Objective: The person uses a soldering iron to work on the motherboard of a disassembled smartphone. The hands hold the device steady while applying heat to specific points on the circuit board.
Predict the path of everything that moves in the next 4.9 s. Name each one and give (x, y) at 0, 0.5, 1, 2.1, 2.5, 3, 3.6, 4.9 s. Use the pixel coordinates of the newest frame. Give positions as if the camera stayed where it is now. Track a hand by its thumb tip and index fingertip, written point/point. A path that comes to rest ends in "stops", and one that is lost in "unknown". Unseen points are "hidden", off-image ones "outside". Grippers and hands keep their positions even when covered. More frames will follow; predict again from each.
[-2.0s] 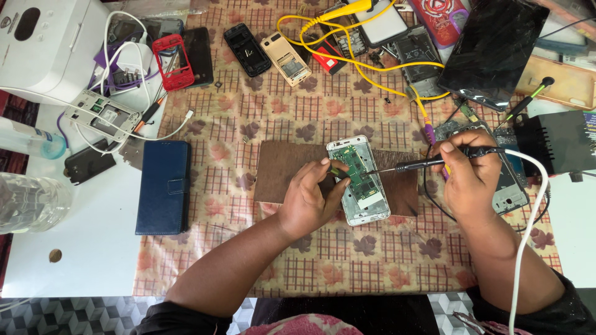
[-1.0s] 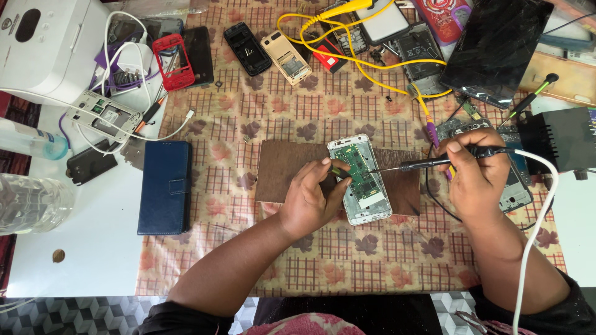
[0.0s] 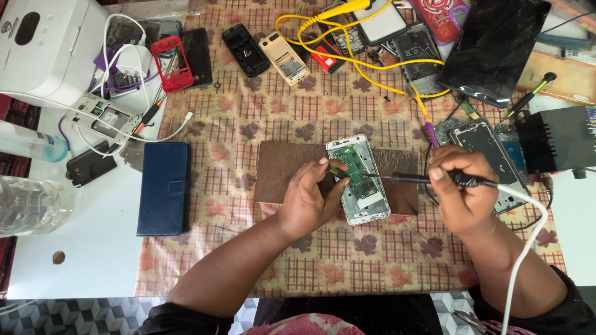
black soldering iron with white cord: (426, 179) (421, 190) (440, 163) (438, 166) (432, 177) stops
right hand: (434, 170)/(445, 169) (425, 183)/(437, 181) (457, 148)/(460, 150) (450, 153)/(454, 153) (439, 168)/(450, 166) (444, 165)/(454, 161) stops

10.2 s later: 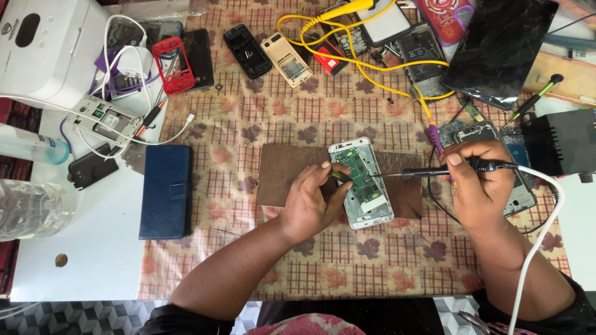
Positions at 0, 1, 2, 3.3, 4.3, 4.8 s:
right hand: (454, 158)/(460, 161) (453, 159)/(461, 160) (446, 165)/(456, 161) stops

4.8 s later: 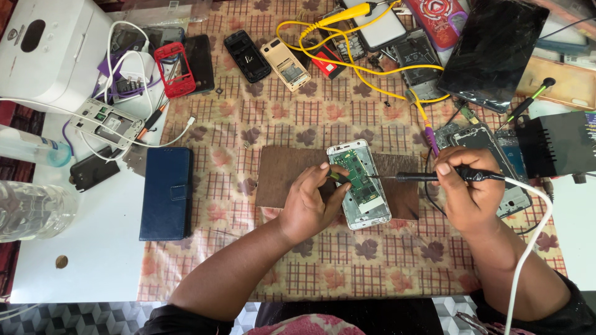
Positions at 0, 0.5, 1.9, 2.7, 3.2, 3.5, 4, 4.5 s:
right hand: (442, 167)/(453, 163) (439, 171)/(450, 168) (435, 175)/(446, 173) (436, 176)/(446, 175) (441, 173)/(451, 169) (440, 174)/(450, 170) (437, 176)/(448, 172) (434, 176)/(447, 172)

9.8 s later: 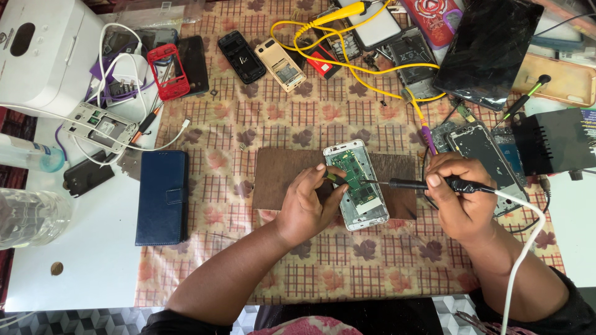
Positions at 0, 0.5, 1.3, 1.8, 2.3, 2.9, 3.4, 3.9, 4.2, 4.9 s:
black soldering iron with white cord: (424, 185) (424, 184) (425, 184) (420, 191) (426, 185) (417, 196) (431, 164) (435, 156) stops
right hand: (430, 178)/(440, 176) (431, 175)/(441, 172) (431, 176)/(441, 172) (427, 183)/(438, 181) (433, 177)/(443, 174) (422, 192)/(433, 189) (441, 145)/(448, 148) (449, 130)/(451, 131) (445, 132)/(449, 132) (444, 135)/(449, 136)

